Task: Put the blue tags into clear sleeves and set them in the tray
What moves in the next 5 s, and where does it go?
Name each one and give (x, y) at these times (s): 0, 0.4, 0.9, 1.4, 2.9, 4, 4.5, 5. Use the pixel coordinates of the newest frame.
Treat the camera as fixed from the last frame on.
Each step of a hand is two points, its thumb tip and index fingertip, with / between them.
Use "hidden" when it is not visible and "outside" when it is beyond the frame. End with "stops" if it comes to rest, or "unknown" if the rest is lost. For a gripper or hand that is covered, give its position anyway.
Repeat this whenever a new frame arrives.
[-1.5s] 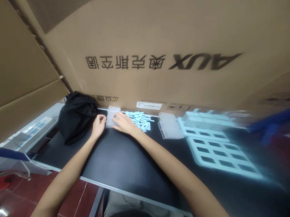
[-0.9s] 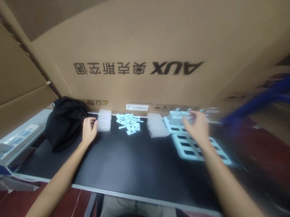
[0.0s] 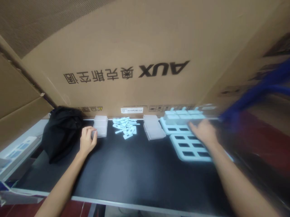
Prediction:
clear plastic sleeve: (196, 122) (200, 120) (147, 143) (147, 148) (130, 122) hidden hidden hidden
clear plastic sleeve: (184, 121) (184, 121) (184, 121) (184, 121) (184, 121) (184, 121) (184, 121) (175, 128)
blue tag: hidden (210, 110) (138, 135) (137, 142) hidden hidden hidden hidden
left hand: (95, 132)/(96, 131) (103, 133)/(104, 132) (137, 139)/(136, 139) (136, 143)/(135, 141) (124, 145)/(125, 144) (119, 141)/(120, 142) (123, 146)/(124, 146) (123, 146)/(125, 147)
right hand: (188, 121)/(200, 121) (193, 117)/(205, 117) (148, 146)/(147, 140) (148, 151)/(147, 146) (132, 125)/(132, 119) (123, 113)/(124, 108) unknown

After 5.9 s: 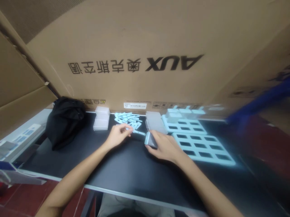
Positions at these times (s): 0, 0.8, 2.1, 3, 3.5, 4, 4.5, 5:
clear plastic sleeve: (152, 140) (133, 122) hidden hidden hidden hidden hidden hidden
clear plastic sleeve: (174, 119) (174, 119) (174, 119) (174, 119) (174, 119) (174, 120) (174, 118) (152, 131)
blue tag: hidden hidden hidden hidden hidden hidden (176, 108) (143, 125)
left hand: (132, 130)/(132, 131) (123, 132)/(123, 131) (101, 112)/(101, 110) (96, 111)/(96, 108) (111, 117)/(113, 115) (132, 141)/(133, 142) (132, 143)/(132, 143) (136, 128)/(136, 119)
right hand: (148, 144)/(148, 135) (132, 125)/(135, 114) (106, 113)/(108, 111) (121, 111)/(118, 105) (184, 118)/(188, 114) (167, 119)/(174, 120) (168, 117)/(179, 117) (151, 135)/(152, 128)

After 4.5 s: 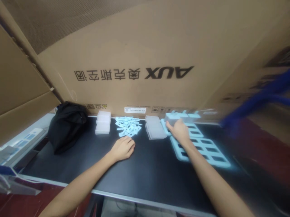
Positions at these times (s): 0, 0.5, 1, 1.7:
clear plastic sleeve: (173, 122) (153, 134) (151, 139) (134, 126)
blue tag: (174, 113) (144, 128) (123, 127) hidden
left hand: (134, 146)/(133, 147) (138, 131)/(138, 123) (124, 128)/(124, 127) (128, 144)/(129, 144)
right hand: (167, 121)/(177, 122) (152, 138)/(152, 131) (146, 142)/(147, 131) (133, 130)/(136, 120)

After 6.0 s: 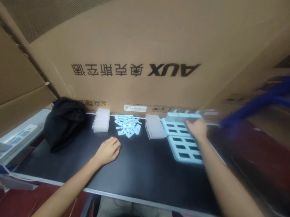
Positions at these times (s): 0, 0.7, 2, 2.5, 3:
clear plastic sleeve: (194, 119) (168, 115) (152, 118) (155, 117) (155, 117)
blue tag: (198, 112) (161, 107) hidden hidden hidden
left hand: (119, 147)/(120, 148) (119, 147)/(119, 148) (124, 148)/(127, 143) (149, 140)/(154, 128) (154, 142)/(156, 139)
right hand: (186, 119)/(195, 119) (163, 117)/(166, 112) (153, 119)/(152, 115) unknown

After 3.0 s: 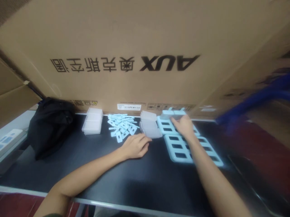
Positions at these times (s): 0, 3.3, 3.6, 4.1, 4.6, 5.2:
clear plastic sleeve: (179, 118) (150, 140) (150, 141) (149, 141) (143, 148) (140, 149)
blue tag: (183, 109) (138, 136) (136, 138) (119, 124) hidden hidden
blue sleeve cap: (179, 113) (145, 138) (144, 138) (144, 139) (137, 144) (113, 133)
right hand: (171, 117)/(177, 117) (146, 145)/(148, 139) (147, 145)/(149, 139) (146, 146)/(148, 140) (141, 151)/(144, 146) (141, 153)/(143, 147)

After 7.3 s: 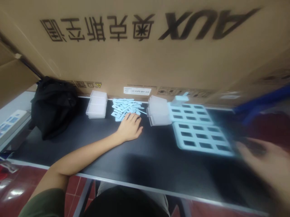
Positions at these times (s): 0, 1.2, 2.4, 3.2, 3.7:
clear plastic sleeve: (180, 102) (181, 102) (138, 100) (157, 110) (157, 110)
left hand: (142, 127)/(142, 119) (150, 126)/(156, 121) (142, 135)/(140, 133) (126, 142)/(128, 136) (107, 131)/(103, 119)
right hand: (229, 139)/(237, 139) (172, 102)/(184, 100) (133, 105)/(137, 92) (166, 128)/(167, 124) (165, 129)/(181, 111)

